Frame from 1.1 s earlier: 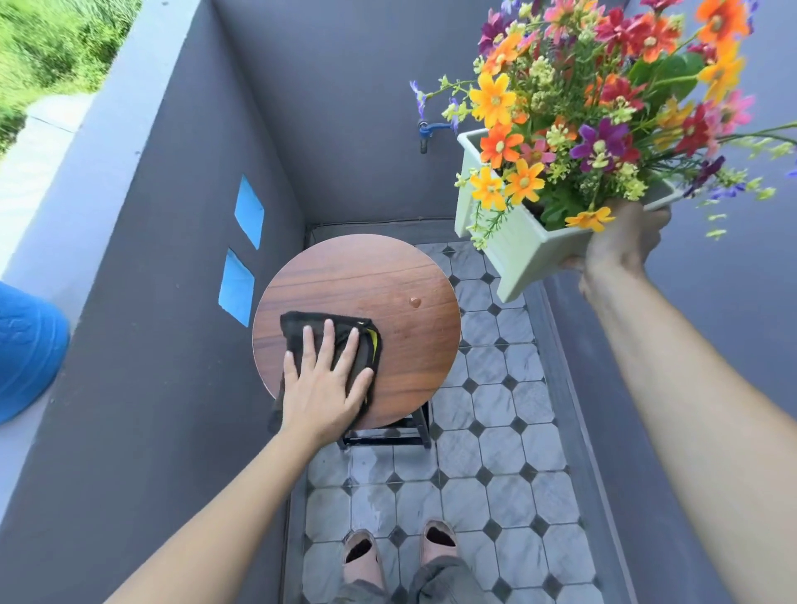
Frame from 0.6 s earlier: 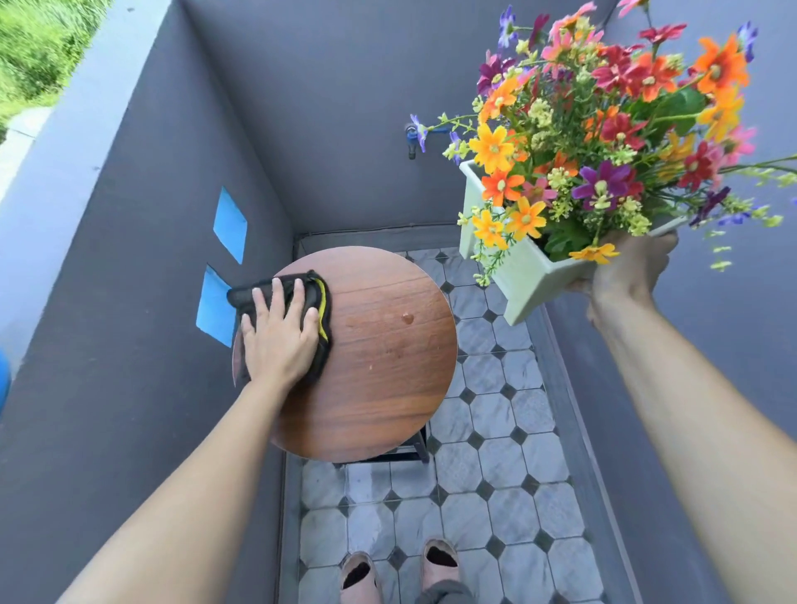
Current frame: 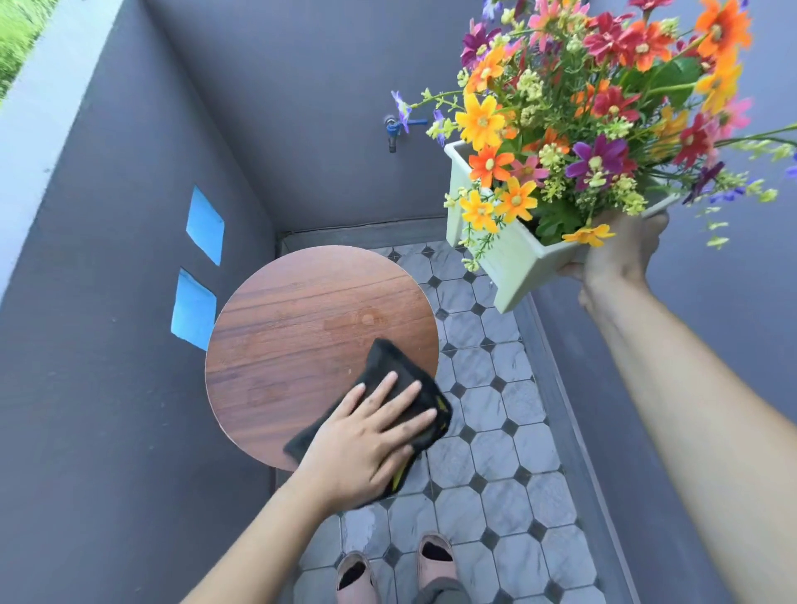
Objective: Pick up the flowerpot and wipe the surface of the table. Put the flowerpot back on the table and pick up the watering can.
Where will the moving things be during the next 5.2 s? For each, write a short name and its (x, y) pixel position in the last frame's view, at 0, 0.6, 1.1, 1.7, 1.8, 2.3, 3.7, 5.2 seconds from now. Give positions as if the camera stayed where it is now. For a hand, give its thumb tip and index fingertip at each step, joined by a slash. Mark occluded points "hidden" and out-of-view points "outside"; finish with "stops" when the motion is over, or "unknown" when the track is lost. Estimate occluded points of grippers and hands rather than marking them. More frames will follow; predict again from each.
pale flowerpot with colorful flowers: (573, 168) (572, 172) (576, 161) (574, 176) (562, 180) (423, 188) (257, 310) (282, 264)
black and yellow cloth: (380, 417) (253, 354) (349, 295) (379, 394) (363, 419) (226, 378) (215, 439) hidden
left hand: (407, 445)/(427, 414) (262, 330)/(247, 301) (384, 280)/(380, 250) (399, 441)/(416, 381) (368, 454)/(408, 410) (182, 311)/(220, 327) (199, 351)/(196, 334) unknown
right hand: (601, 229)/(619, 204) (602, 232)/(617, 209) (606, 225)/(628, 200) (603, 241)/(624, 221) (594, 246)/(615, 226) (461, 246)/(483, 225) (347, 344)/(392, 322) unknown

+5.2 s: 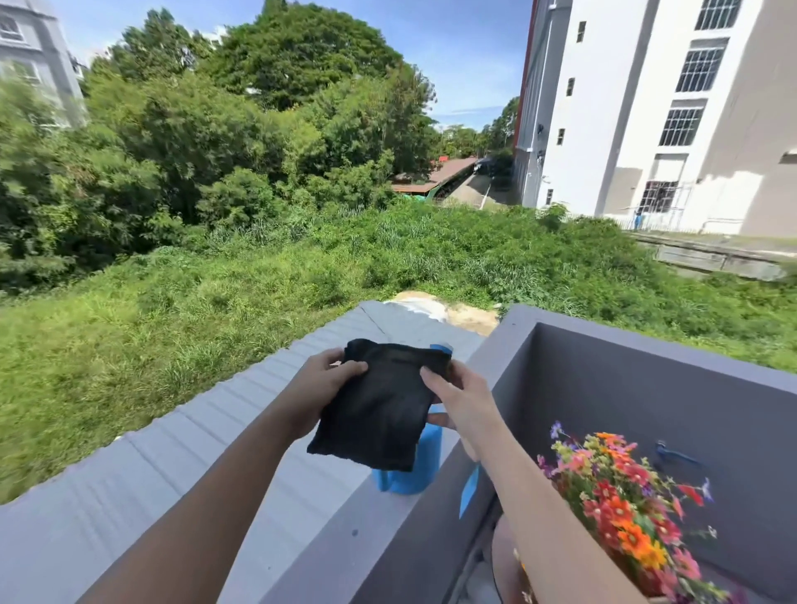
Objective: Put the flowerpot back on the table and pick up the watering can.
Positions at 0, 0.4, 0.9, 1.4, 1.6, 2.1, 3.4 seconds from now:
black and yellow cloth: (377, 405) (400, 402) (406, 425) (409, 416) (457, 381) (796, 549) outside
blue watering can: (408, 456) (408, 456) (416, 443) (429, 426) (487, 389) outside outside
left hand: (367, 363)/(370, 358) (392, 367)/(381, 366) (428, 377)/(400, 386) (423, 371)/(409, 376) (479, 334)/(462, 343) outside outside
right hand: (420, 367)/(418, 364) (434, 376)/(435, 372) (438, 410)/(444, 391) (447, 403)/(451, 382) (504, 368)/(509, 344) outside outside

